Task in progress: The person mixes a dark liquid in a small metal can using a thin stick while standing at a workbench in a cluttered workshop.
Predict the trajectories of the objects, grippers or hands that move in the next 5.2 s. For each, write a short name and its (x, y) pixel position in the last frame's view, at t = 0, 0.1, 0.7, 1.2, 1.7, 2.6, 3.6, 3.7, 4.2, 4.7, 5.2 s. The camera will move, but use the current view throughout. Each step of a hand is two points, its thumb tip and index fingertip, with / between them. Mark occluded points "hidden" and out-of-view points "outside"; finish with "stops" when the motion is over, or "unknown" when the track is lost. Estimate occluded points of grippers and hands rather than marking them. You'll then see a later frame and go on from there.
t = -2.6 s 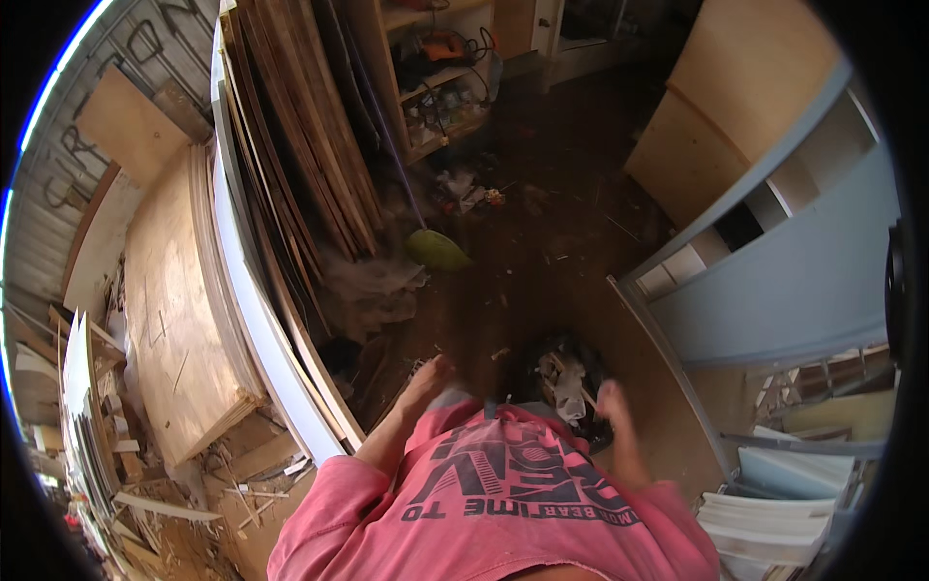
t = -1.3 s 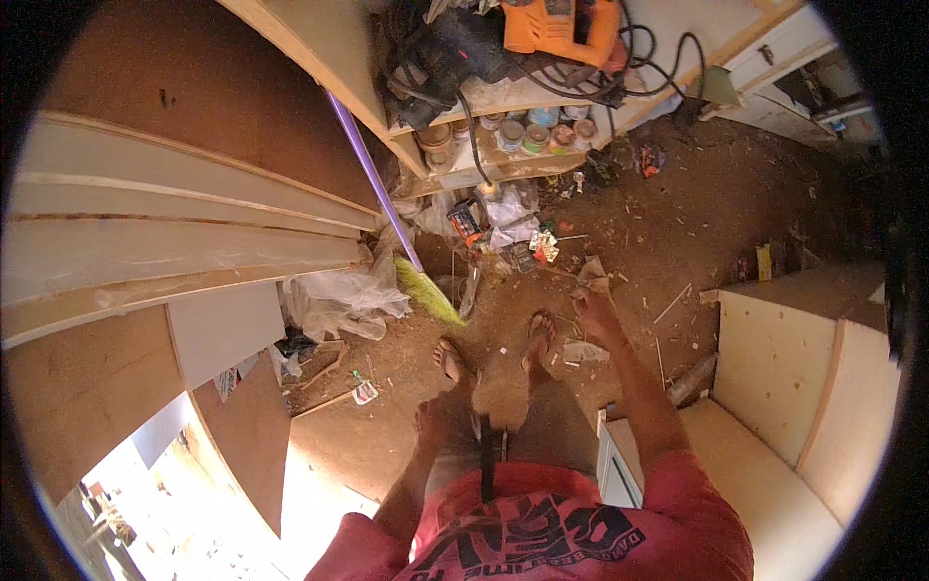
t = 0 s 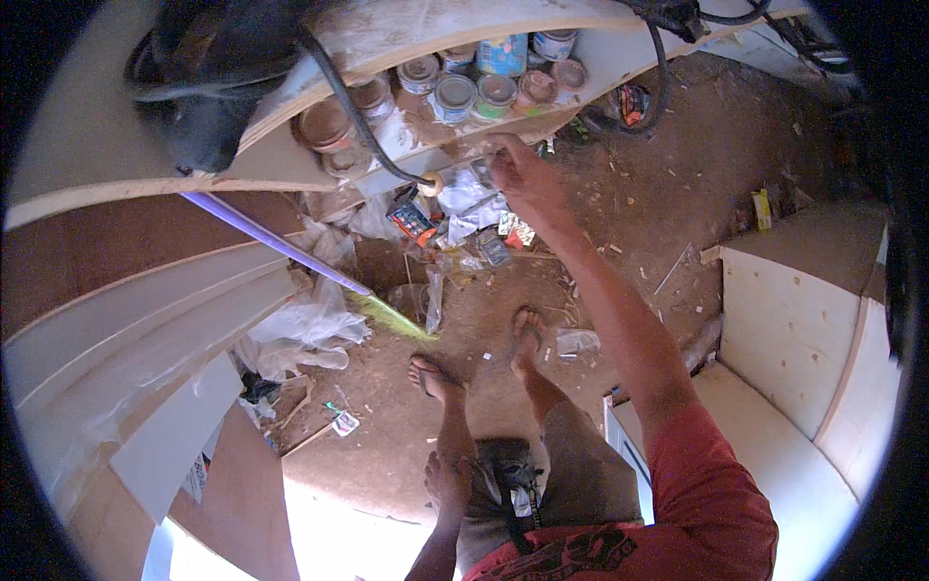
wide brown-lidded tin: (327, 126) (327, 126) (327, 126) (327, 126) (323, 123) (527, 196) hidden hidden hidden hidden hidden
left hand: (463, 461)/(439, 452) (465, 461)/(440, 452) (463, 462)/(442, 453) (466, 462)/(443, 454) (468, 462)/(444, 453) (468, 459)/(445, 454) (466, 451)/(443, 442) (446, 434)/(430, 423) (430, 413)/(428, 405) (394, 419)/(391, 402) (452, 524)/(411, 351)
right hand: (490, 162)/(495, 140) (480, 163)/(484, 140) (470, 161)/(472, 145) (377, 151)/(379, 104) (341, 140)/(343, 95) (533, 224)/(556, 204) (452, 152)/(455, 112) (550, 238)/(556, 216) (595, 355)/(597, 337) (643, 341)/(641, 321) unknown

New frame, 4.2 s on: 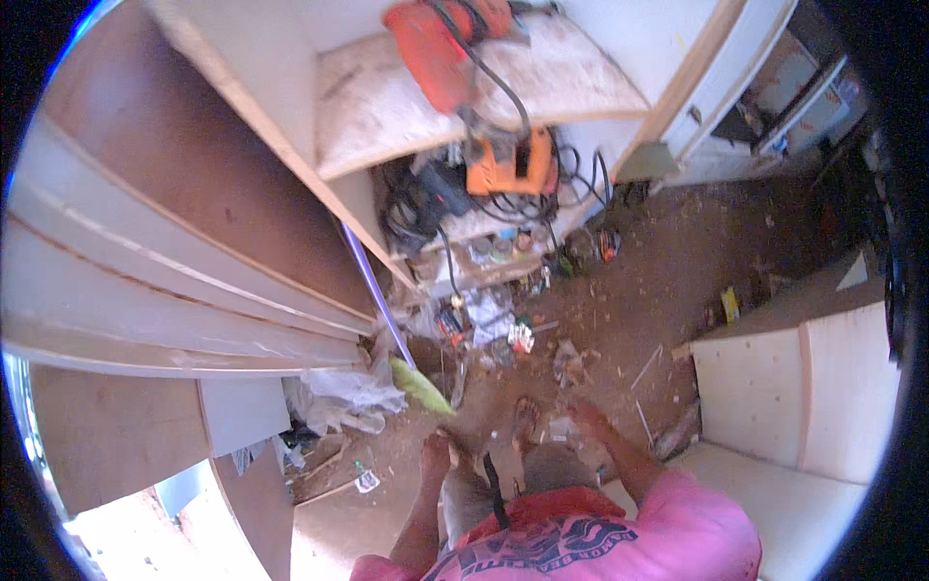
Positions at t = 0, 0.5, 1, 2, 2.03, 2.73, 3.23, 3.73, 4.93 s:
white can with tan-stained lid: hidden hidden hidden hidden hidden hidden hidden (290, 40) (584, 229)
thin flat stick: hidden (568, 345) outside hidden hidden hidden hidden hidden hidden
left hand: (449, 446)/(447, 442) (432, 414)/(431, 407) (472, 300)/(470, 283) (473, 292)/(473, 278) (471, 294)/(471, 279) (461, 298)/(460, 283) (465, 281)/(466, 265) (219, 138)/(307, 90) (590, 213)/(575, 193)
right hand: (567, 416)/(570, 406) (572, 367)/(573, 361) (739, 40)/(718, 0) unknown

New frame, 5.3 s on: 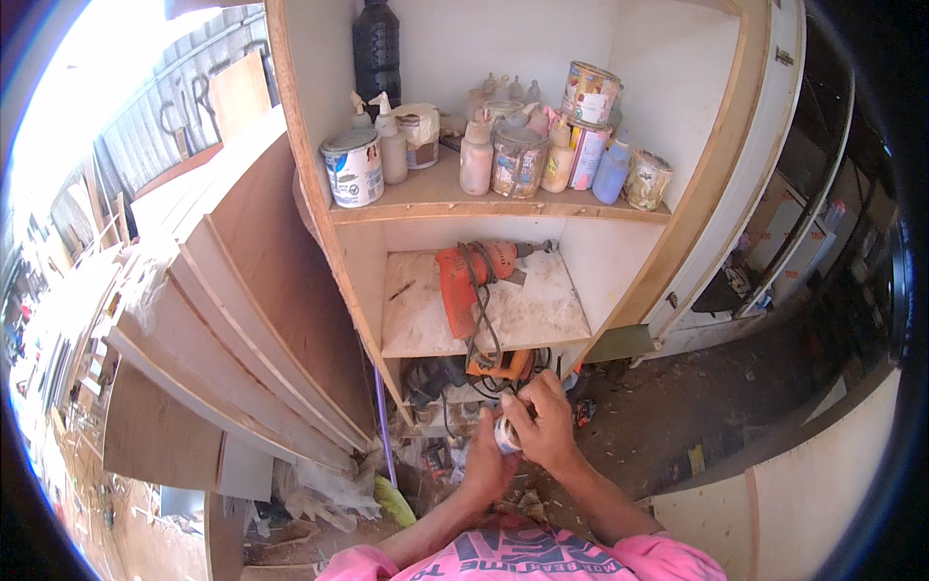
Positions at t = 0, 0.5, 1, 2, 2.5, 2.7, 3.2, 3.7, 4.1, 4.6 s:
white can with tan-stained lid: (508, 433) (495, 454) (463, 455) (411, 456) (421, 450) (423, 448) (427, 440) (385, 403) (361, 472) (420, 565)
whitish squeeze bottle: (390, 147) (390, 147) (390, 147) (390, 147) (446, 146) (449, 149) (410, 238) hidden hidden hidden
tin covered with crumpled plastic: (418, 135) (418, 135) (418, 135) (436, 105) (433, 114) (431, 122) (422, 137) stops
left hand: (485, 413)/(511, 410) (456, 439)/(489, 429) (416, 444)/(460, 436) (371, 442)/(410, 441) (382, 437)/(419, 435) (382, 435)/(420, 432) (386, 423)/(427, 420) (349, 391)/(387, 382) (333, 463)/(364, 453) (398, 560)/(413, 551)
right hand: (508, 400)/(524, 403) (509, 443)/(505, 423) (508, 308)/(497, 273) (459, 118)/(422, 76) (472, 118)/(432, 82) (465, 124)/(427, 91) (436, 119)/(392, 84) (496, 346)/(490, 328) (532, 485)/(530, 480) (508, 511)/(509, 509)

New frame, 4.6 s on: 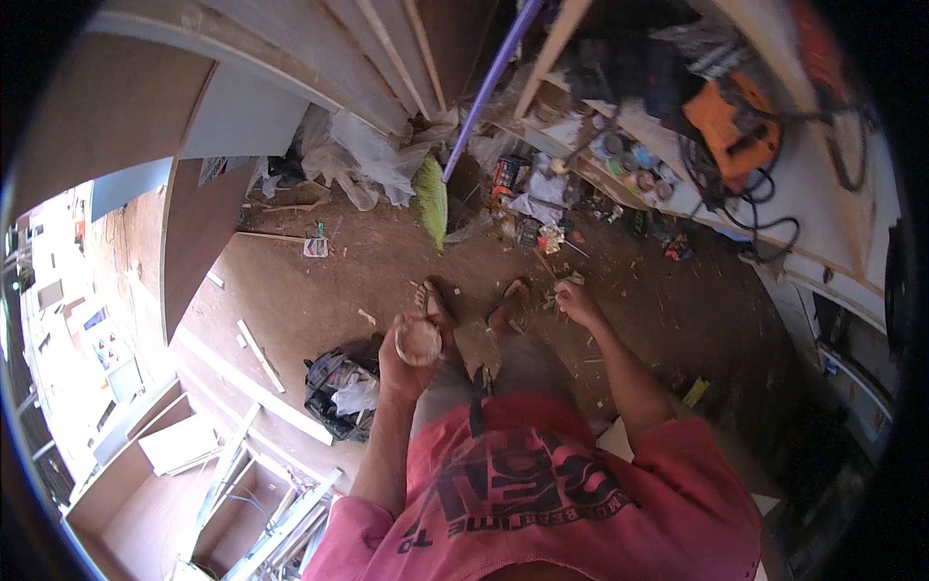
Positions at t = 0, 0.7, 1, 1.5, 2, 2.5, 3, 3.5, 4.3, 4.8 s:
white can with tan-stained lid: (418, 341) (419, 335) (423, 331) (418, 327) (369, 310) (359, 273) (435, 297) (405, 318) (444, 346) (574, 404)
whitish squeeze bottle: hidden hidden hidden (482, 213) (484, 259) hidden hidden hidden hidden hidden
left hand: (393, 318)/(420, 315) (408, 318)/(424, 318) (411, 319)/(427, 318) (406, 311)/(421, 310) (353, 283)/(371, 286) (337, 246)/(361, 250) (395, 273)/(439, 276) (362, 294)/(404, 291) (396, 312)/(458, 320) (486, 319)/(569, 301)
right hand: (555, 296)/(555, 293) (470, 180)/(473, 171) (451, 165)/(449, 150) (480, 225)/(485, 206) (472, 274)/(481, 252) unknown

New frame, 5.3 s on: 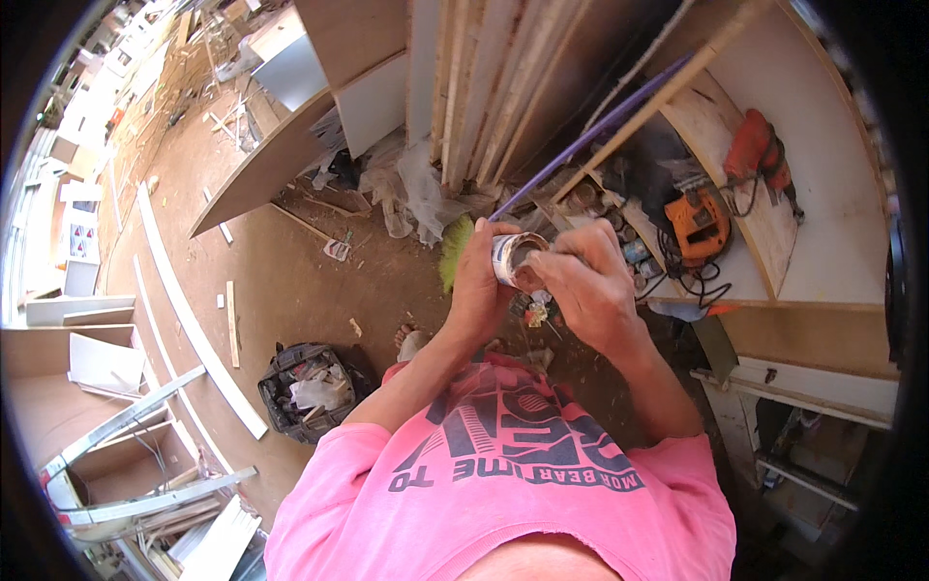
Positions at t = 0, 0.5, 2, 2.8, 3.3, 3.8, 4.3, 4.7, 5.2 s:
white can with tan-stained lid: (518, 260) (375, 229) (184, 276) (101, 274) (90, 230) (93, 179) (94, 153) (100, 122) (119, 80)
left hand: (476, 222)/(514, 232) (331, 212)/(372, 206) (165, 296)/(171, 270) (94, 290)/(101, 266) (83, 237)/(88, 222) (89, 184)/(92, 174) (90, 156)/(94, 148) (97, 124)/(101, 118) (117, 81)/(121, 76)
right hand: (544, 277)/(538, 262) (361, 290)/(335, 281) (203, 253)/(189, 244) (97, 275)/(93, 273) (82, 220)/(82, 221) (140, 153)/(143, 153) (185, 151)/(189, 149) (149, 92)/(150, 92) (186, 80)/(191, 79)

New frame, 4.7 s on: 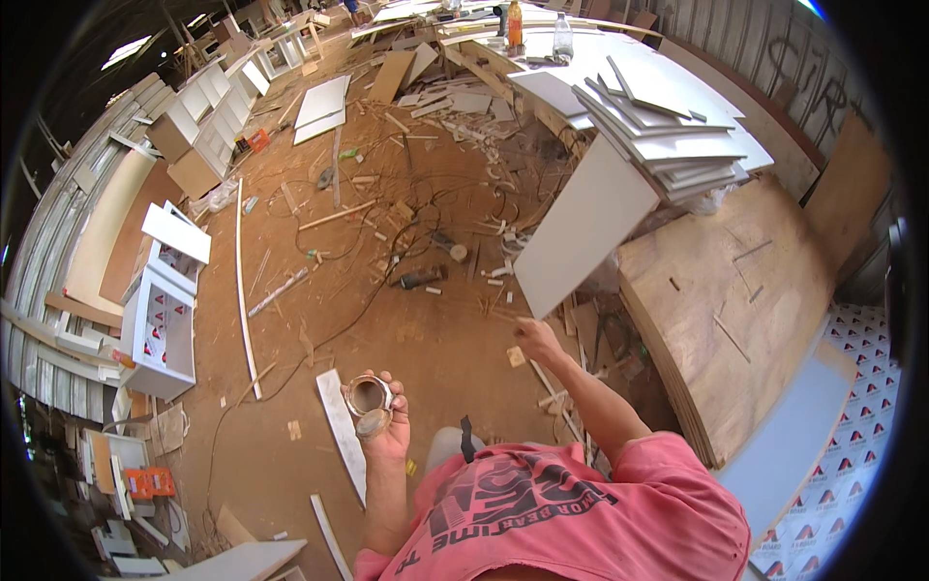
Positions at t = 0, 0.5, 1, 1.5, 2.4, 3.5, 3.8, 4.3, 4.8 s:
white can with tan-stained lid: (369, 397) (385, 182) (410, 105) (416, 75) (436, 53) (489, 46) (503, 52) stops
left hand: (344, 390)/(367, 375) (372, 176)/(391, 169) (397, 103)/(411, 98) (409, 72)/(421, 70) (432, 51)/(442, 48) (492, 43)/(496, 44) (506, 49)/(509, 51) stops
right hand: (518, 336)/(518, 333) (575, 329)/(579, 328) (518, 196)/(521, 201) (473, 101)/(475, 102) (514, 59)/(519, 62) (519, 52)/(522, 55) (509, 53)/(512, 54) (506, 49)/(508, 49) (517, 60)/(519, 63)

